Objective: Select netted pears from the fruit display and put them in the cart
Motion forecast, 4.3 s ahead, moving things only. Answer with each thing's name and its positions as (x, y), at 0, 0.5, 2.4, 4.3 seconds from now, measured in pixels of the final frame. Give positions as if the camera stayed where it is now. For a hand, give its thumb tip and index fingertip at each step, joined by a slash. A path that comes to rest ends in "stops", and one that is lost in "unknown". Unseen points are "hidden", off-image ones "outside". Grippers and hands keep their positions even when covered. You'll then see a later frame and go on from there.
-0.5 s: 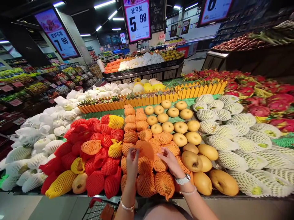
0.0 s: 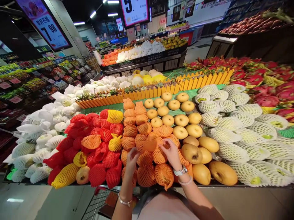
orange foam net sleeve: (149, 144) (148, 147) (165, 156) (150, 149)
golden pear: (156, 122) (156, 122) (156, 122) (152, 155)
left hand: (139, 151)/(139, 151) (145, 154)/(140, 144) (152, 131)/(150, 127) (149, 153)/(144, 152)
right hand: (160, 144)/(162, 143) (164, 146)/(165, 146) (158, 160)/(154, 148) (150, 157)/(150, 160)

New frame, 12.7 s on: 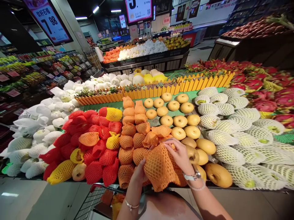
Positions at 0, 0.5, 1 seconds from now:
orange foam net sleeve: (159, 166) (156, 162) (164, 143)
golden pear: (158, 163) (156, 160) (164, 145)
right hand: (164, 146)/(162, 147) (162, 147)/(153, 143) (171, 150)/(164, 142)

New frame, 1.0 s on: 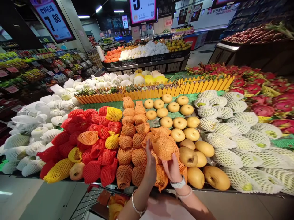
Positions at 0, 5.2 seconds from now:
orange foam net sleeve: (164, 145) (160, 118)
golden pear: (164, 146) (160, 118)
left hand: (149, 152)/(148, 139) (150, 120)/(152, 117)
right hand: (170, 152)/(163, 144) (154, 122)/(163, 112)

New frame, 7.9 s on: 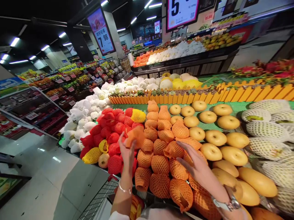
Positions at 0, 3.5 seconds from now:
orange foam net sleeve: (135, 137) (179, 180)
left hand: (134, 139)/(128, 135) (167, 183)/(170, 186)

